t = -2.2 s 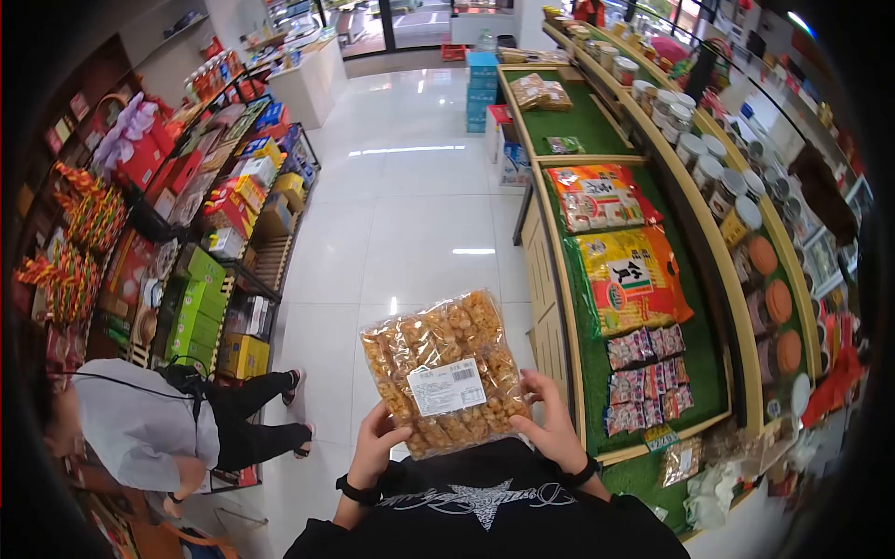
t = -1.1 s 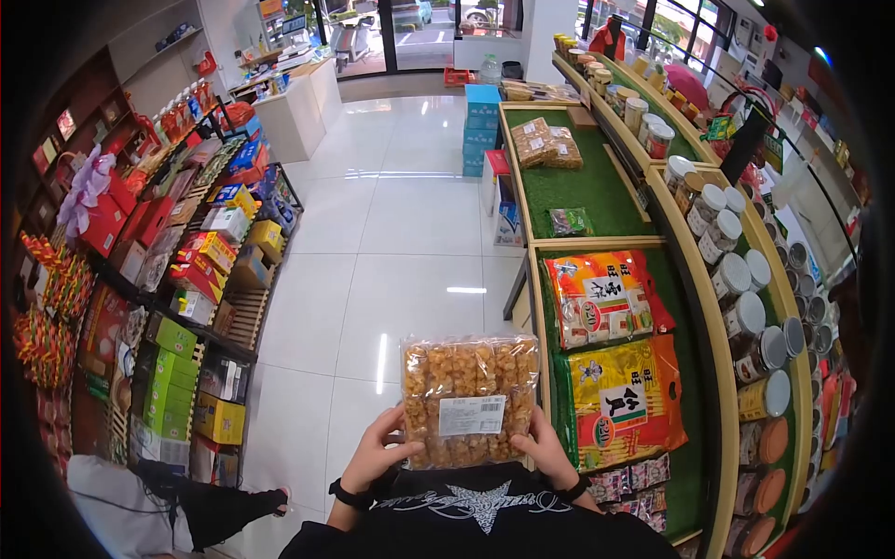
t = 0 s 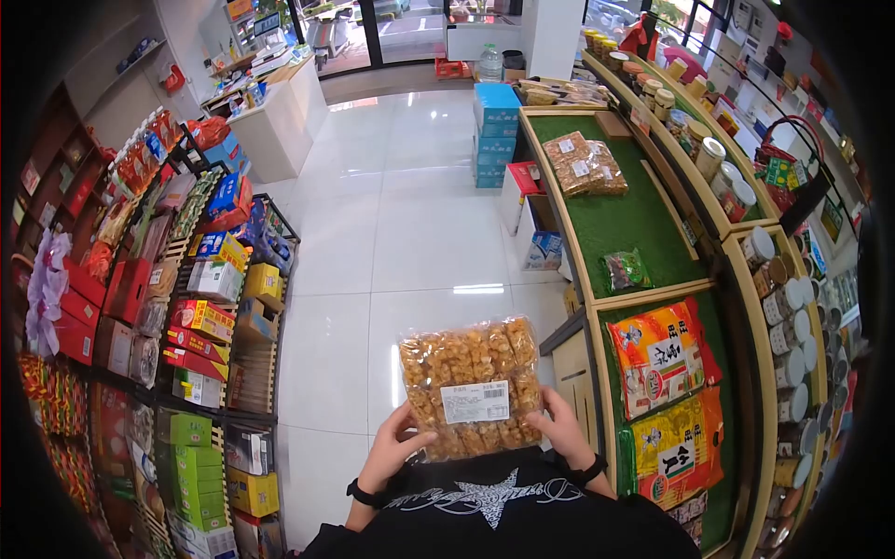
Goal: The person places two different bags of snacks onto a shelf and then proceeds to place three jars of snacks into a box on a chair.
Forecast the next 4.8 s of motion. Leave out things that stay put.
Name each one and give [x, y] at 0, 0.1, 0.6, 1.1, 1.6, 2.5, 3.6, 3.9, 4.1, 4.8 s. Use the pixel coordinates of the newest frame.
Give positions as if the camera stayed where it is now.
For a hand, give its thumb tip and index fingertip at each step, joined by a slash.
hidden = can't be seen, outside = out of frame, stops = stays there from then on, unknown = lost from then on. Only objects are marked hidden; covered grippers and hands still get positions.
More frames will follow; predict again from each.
clear pack of golden pastry snacks: [471, 389] [469, 372] [511, 247] [530, 217] [477, 143] [481, 109] [551, 102] [560, 117] [574, 141] [577, 156]
left hand: [436, 437]/[424, 397] [435, 415]/[424, 378] [482, 265]/[471, 242] [501, 210]/[491, 193] [444, 136]/[441, 129] [462, 96]/[459, 96] [533, 80]/[538, 82] [549, 97]/[554, 101] [564, 125]/[572, 128] [565, 140]/[572, 136]
right hand: [524, 417]/[527, 395] [522, 393]/[522, 374] [566, 253]/[560, 250] [572, 219]/[562, 218] [510, 136]/[506, 137] [511, 100]/[510, 105] [564, 97]/[568, 103] [561, 109]/[571, 121] [571, 129]/[580, 143] [544, 138]/[545, 145]

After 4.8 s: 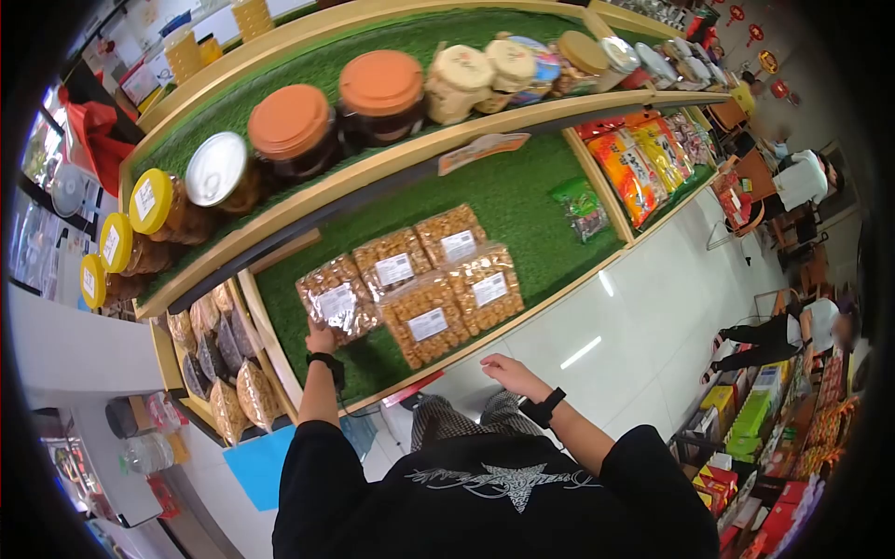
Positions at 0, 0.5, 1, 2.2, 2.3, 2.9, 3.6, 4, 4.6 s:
clear pack of golden pastry snacks: [337, 299] [354, 309] [354, 309] hidden hidden hidden hidden hidden hidden
left hand: [328, 327]/[306, 314] [542, 334]/[512, 304] [700, 317]/[701, 305] [731, 217]/[730, 213] [734, 216]/[732, 213] [762, 230]/[761, 227] [759, 182]/[759, 181] [748, 169]/[747, 168] [760, 169]/[757, 163]
right hand: [483, 370]/[481, 364] [673, 359]/[668, 350] [706, 403]/[704, 396] [750, 304]/[748, 300] [753, 299]/[751, 295] [774, 294]/[772, 291] [777, 243]/[775, 240] [767, 223]/[765, 221] [780, 207]/[776, 205]

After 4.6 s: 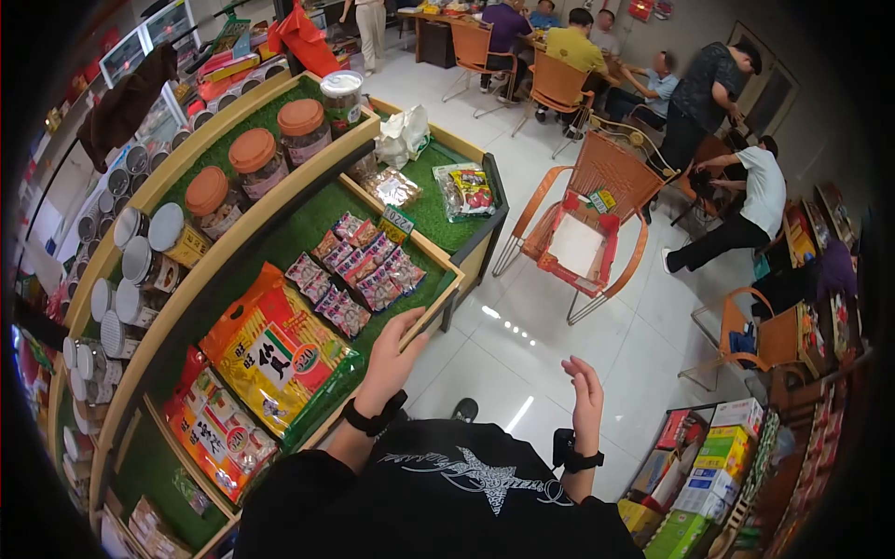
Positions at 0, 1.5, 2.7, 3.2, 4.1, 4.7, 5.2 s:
clear pack of golden pastry snacks: [390, 186] [390, 186] [408, 184] [427, 164] [509, 470] [363, 546] outside
left hand: [425, 337]/[420, 312] [389, 222]/[377, 225] [418, 197]/[401, 212] [424, 190]/[411, 205] [568, 449]/[540, 470] [431, 543]/[411, 549] outside
right hand: [579, 374]/[572, 359] [458, 176]/[453, 173] [428, 188]/[434, 198] [460, 166]/[459, 173] [498, 420]/[460, 436] [354, 494]/[338, 503] [317, 519]/[309, 521]

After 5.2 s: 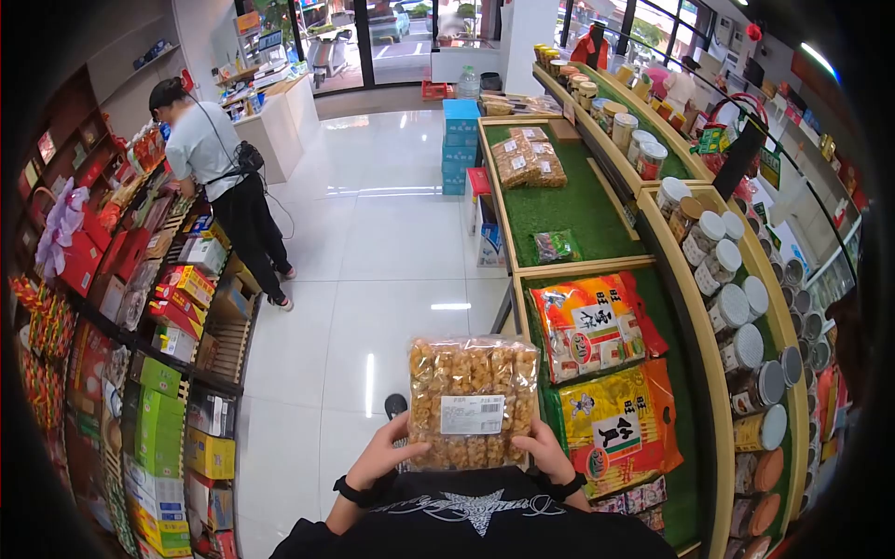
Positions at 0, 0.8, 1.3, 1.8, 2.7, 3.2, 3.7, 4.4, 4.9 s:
clear pack of golden pastry snacks: [473, 404] [358, 216] [376, 153] [427, 108] [415, 67] [430, 58] [467, 52] [497, 59] [503, 101]
left hand: [429, 447]/[426, 413] [336, 280]/[342, 267] [361, 210]/[361, 202] [400, 154]/[403, 157] [390, 101]/[396, 103] [406, 92]/[411, 95] [442, 84]/[448, 86] [475, 90]/[483, 93] [484, 131]/[488, 134]
right hand: [511, 438]/[508, 415] [402, 276]/[419, 256] [413, 210]/[424, 194] [455, 160]/[462, 153] [428, 114]/[437, 112] [439, 101]/[449, 101] [474, 89]/[484, 90] [487, 98]/[497, 105] [491, 135]/[502, 140]

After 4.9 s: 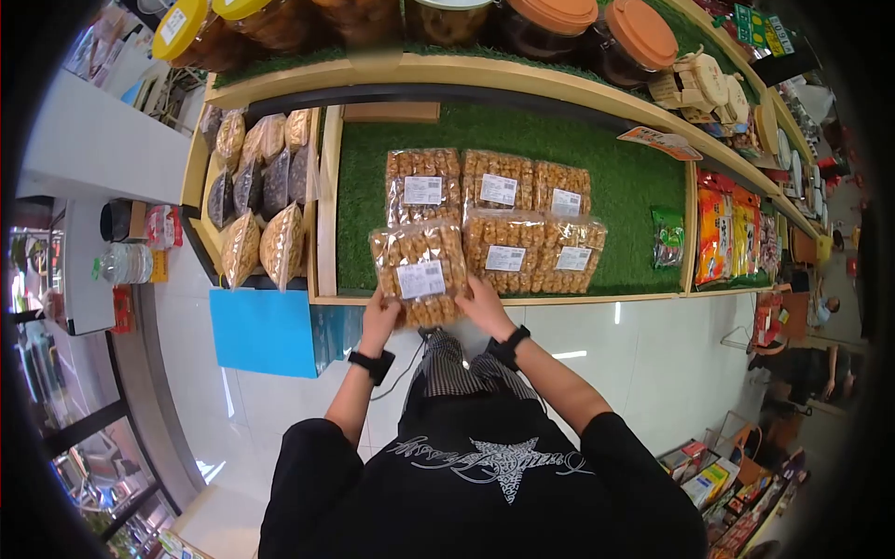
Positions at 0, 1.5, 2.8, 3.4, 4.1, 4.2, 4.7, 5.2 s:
clear pack of golden pastry snacks: [421, 273] [619, 404] hidden hidden hidden hidden hidden hidden
left hand: [396, 303]/[392, 290] [669, 389]/[674, 380] [772, 348]/[774, 351] [786, 363]/[788, 364] unknown
right hand: [457, 300]/[462, 272] [686, 446]/[686, 436] [745, 417]/[745, 412] [769, 413]/[769, 409] [776, 398]/[777, 394] [782, 390]/[782, 387] [789, 359]/[788, 356] [798, 354]/[797, 351]

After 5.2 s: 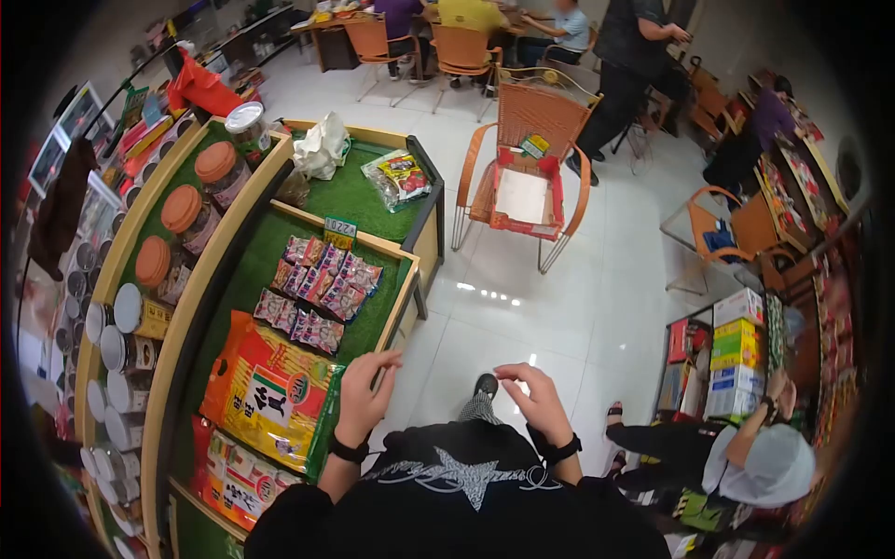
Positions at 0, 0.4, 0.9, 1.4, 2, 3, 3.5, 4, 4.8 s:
yellow bag of dried plums: [401, 176] [401, 176] [401, 176] [401, 176] [401, 176] [383, 183] [395, 208] [521, 301] [488, 412]
left hand: [396, 368]/[400, 353] [479, 303]/[480, 276] [451, 215]/[450, 193] [395, 173]/[392, 157] [383, 157]/[378, 156] [391, 184]/[393, 189] [428, 212]/[417, 217] [558, 301]/[544, 320] [524, 389]/[508, 412]
right hand: [511, 378]/[505, 368] [574, 301]/[568, 293] [537, 232]/[531, 226] [469, 175]/[465, 173] [419, 159]/[416, 161] [393, 182]/[394, 183] [403, 200]/[396, 215] [512, 276]/[506, 289] [470, 387]/[469, 391]

